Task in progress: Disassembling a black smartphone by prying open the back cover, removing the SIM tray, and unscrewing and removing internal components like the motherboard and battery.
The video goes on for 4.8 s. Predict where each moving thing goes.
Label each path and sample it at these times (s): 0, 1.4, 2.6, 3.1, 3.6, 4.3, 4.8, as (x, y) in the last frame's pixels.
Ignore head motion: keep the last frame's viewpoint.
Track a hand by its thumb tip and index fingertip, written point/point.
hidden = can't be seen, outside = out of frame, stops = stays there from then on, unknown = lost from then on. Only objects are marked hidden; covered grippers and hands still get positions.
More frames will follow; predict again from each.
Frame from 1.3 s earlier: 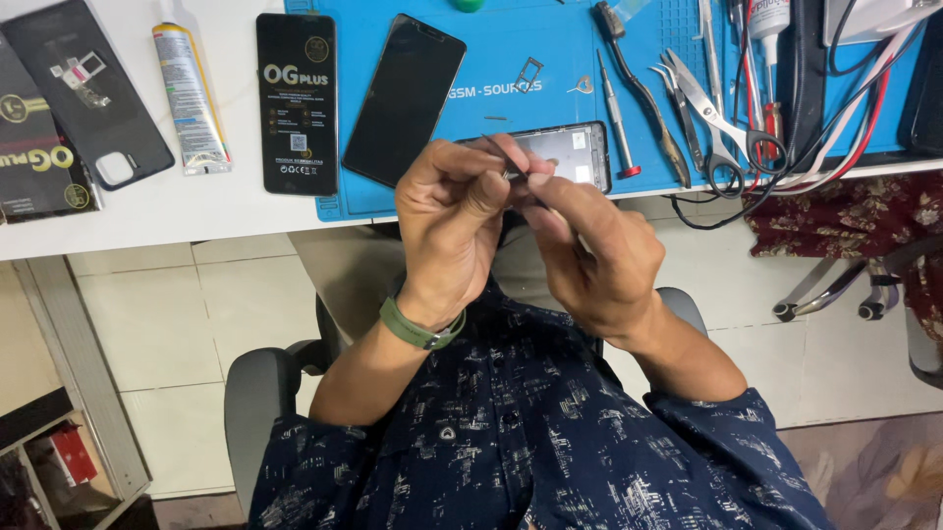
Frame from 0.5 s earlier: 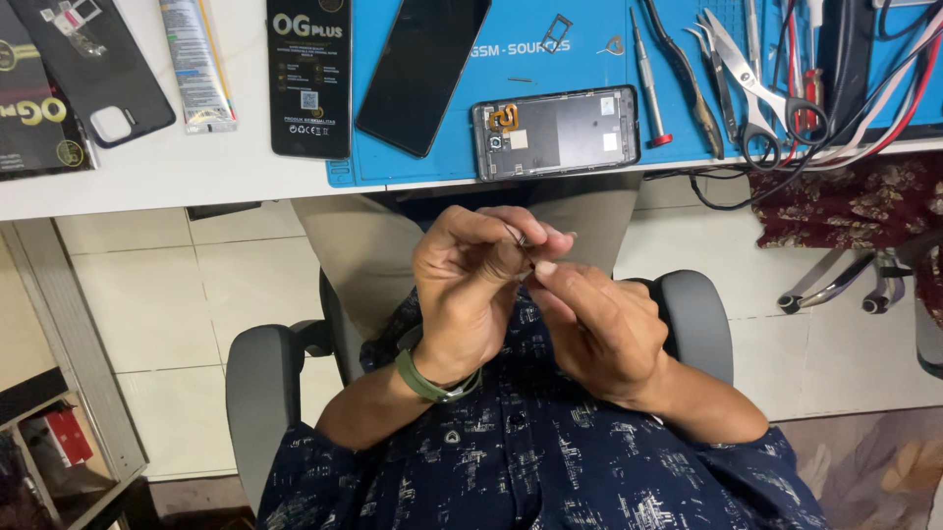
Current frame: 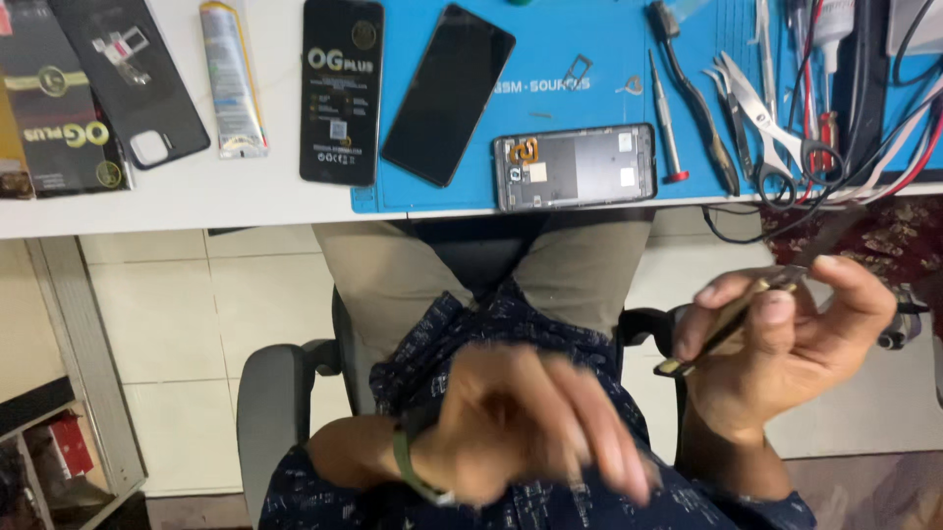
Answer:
phone back cover with orange flex cable: (575, 168) (575, 168) (582, 178) (496, 180) (446, 211) (467, 217) (434, 194)
black cleaning brush: (694, 100) (694, 100) hidden hidden hidden (585, 256) (600, 264)
yellowish utility knife: (729, 324) (646, 227) (761, 101) stops
left hand: (563, 465)/(575, 460) (546, 194)/(545, 191) (542, 208)/(529, 181) (467, 202)/(449, 192) (427, 181)/(412, 139) (476, 209)/(420, 183) (436, 188)/(383, 181)
right hand: (778, 302)/(814, 281) (640, 235)/(648, 217) outside unknown

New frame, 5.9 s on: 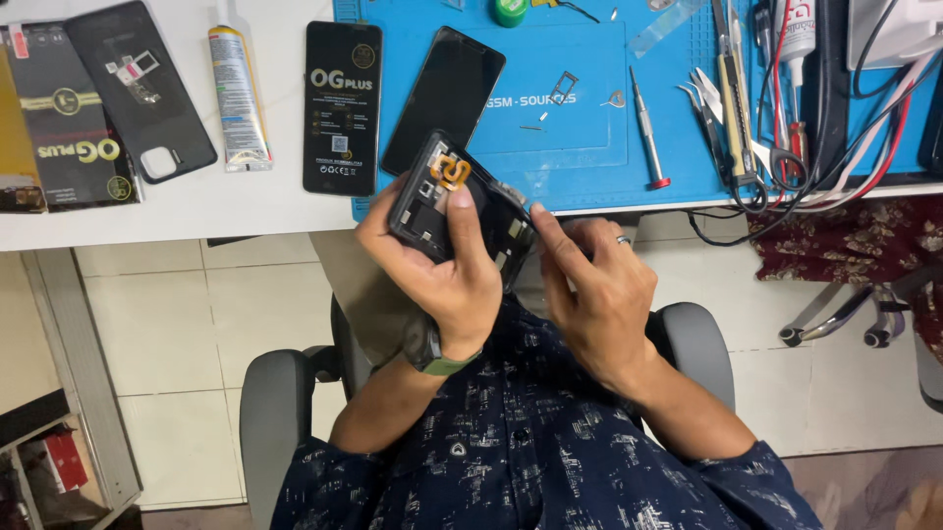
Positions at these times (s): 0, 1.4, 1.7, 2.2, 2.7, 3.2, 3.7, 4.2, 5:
phone back cover with orange flex cable: (461, 211) (673, 89) stops
black smartphone: (445, 97) (512, 211) (528, 240) (527, 242) (518, 246) (516, 245) (528, 247) (512, 238) (533, 236)
black cleaning brush: (554, 233) (681, 218) (659, 222) (633, 257) (605, 284) (613, 269) (647, 219) (602, 230) (635, 189)
left hand: (466, 197)/(412, 196) (511, 235)/(510, 132) (511, 248)/(513, 157) (516, 247)/(502, 169) (509, 256)/(496, 174) (512, 259)/(496, 176) (511, 255)/(499, 173) (503, 236)/(494, 162) (524, 234)/(511, 158)
right hand: (553, 247)/(537, 222) (664, 210)/(657, 187) (646, 220)/(609, 222) (626, 260)/(593, 257) (606, 286)/(574, 277) (615, 288)/(569, 281) (618, 251)/(590, 255) (593, 258)/(567, 253) (610, 198)/(597, 204)

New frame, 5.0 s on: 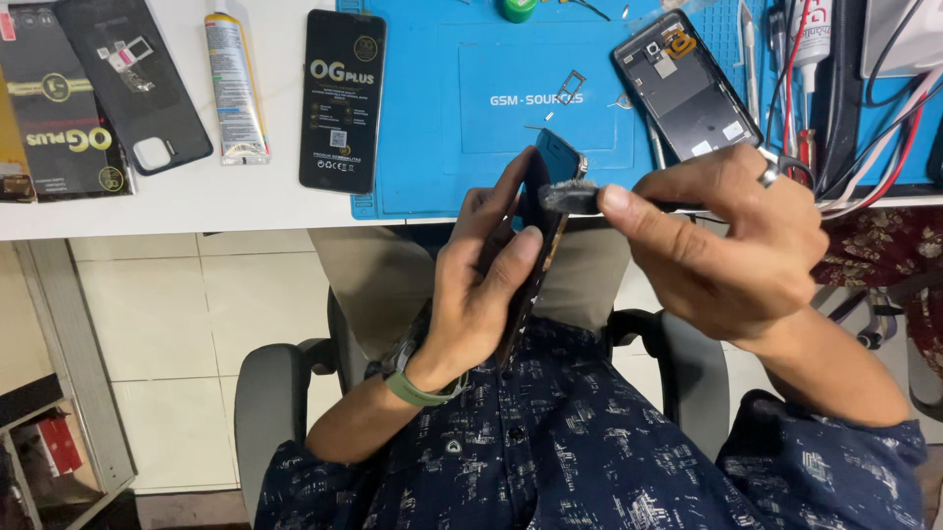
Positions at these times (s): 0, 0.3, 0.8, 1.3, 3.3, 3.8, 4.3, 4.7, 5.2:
black smartphone: (539, 243) (536, 237) (541, 247) (461, 106) (474, 84) stops
black cleaning brush: (648, 202) (629, 264) (658, 215) (784, 89) (766, 101) stops
small black cap: hidden hidden hidden hidden hidden hidden outside (536, 13) (517, 30)
left hand: (530, 240)/(519, 161) (521, 241)/(510, 159) (523, 249)/(510, 162) (475, 120)/(407, 61) (491, 72)/(513, 65) (487, 11)/outside outside outside outside
right hand: (620, 208)/(607, 214) (591, 264)/(579, 255) (614, 217)/(600, 217) (769, 90)/(759, 54) unknown

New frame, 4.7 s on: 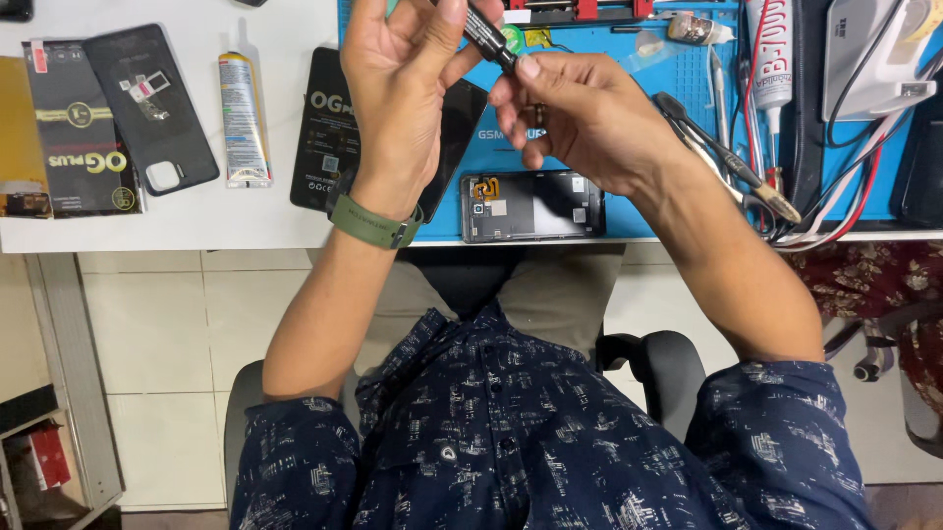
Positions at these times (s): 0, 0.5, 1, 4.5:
black syringe-style tube: (485, 32) (462, 27) (453, 25) hidden
small black cap: (510, 63) (500, 73) hidden (524, 103)
left hand: (463, 10)/(445, 1) (507, 28)/(456, 13) (491, 15)/(454, 25) (547, 20)/(545, 19)
right hand: (522, 71)/(497, 113) (502, 97)/(511, 80) (515, 112)/(520, 84) unknown

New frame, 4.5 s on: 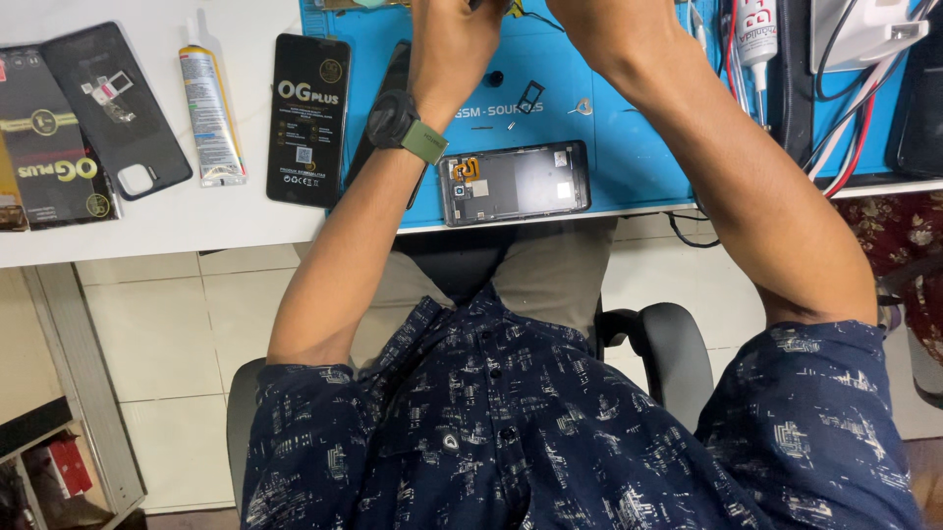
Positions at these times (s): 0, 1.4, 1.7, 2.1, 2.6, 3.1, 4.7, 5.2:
silver screwdriver with red cap: hidden hidden (529, 67) (529, 90) (531, 100) (540, 124) (699, 147) (688, 152)
black syringe-style tube: hidden hidden hidden (433, 66) (458, 68) (449, 76) hidden hidden
small black cap: (494, 78) (494, 78) (494, 78) (496, 77) (500, 83) (510, 95) hidden hidden

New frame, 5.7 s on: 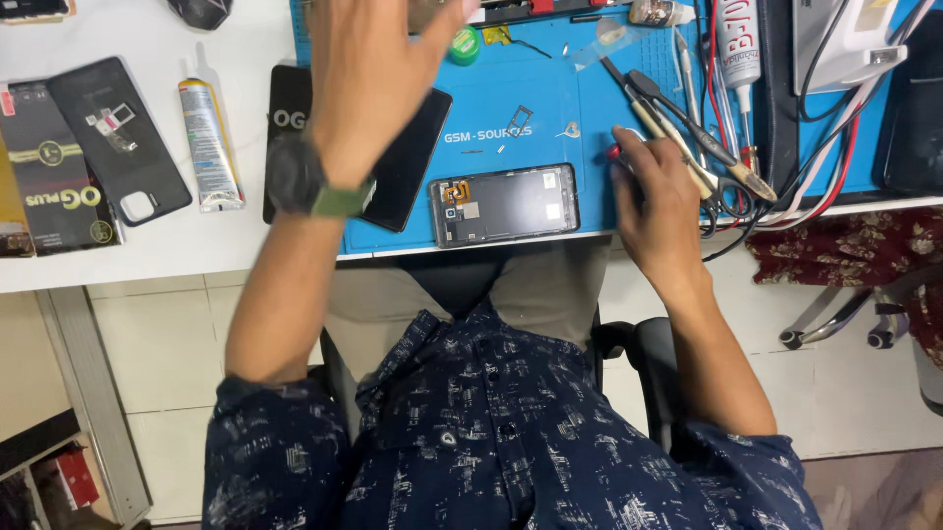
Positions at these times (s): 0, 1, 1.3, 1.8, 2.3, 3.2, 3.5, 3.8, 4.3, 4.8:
silver screwdriver with red cap: (619, 156) (635, 176) (640, 182) stops
thin black strip: (533, 47) (532, 35) (539, 53) (535, 47) (570, 27) (526, 35) (529, 36) (532, 36) (534, 43) (553, 48)
right hand: (621, 177)/(621, 137) (551, 55)/(551, 48) (555, 62)/(553, 60) (553, 59)/(545, 55) (586, 40)/(588, 43) (546, 41)/(552, 50) (568, 26)/(573, 17) (550, 43)/(549, 41) (556, 59)/(550, 56) (573, 60)/(566, 56)

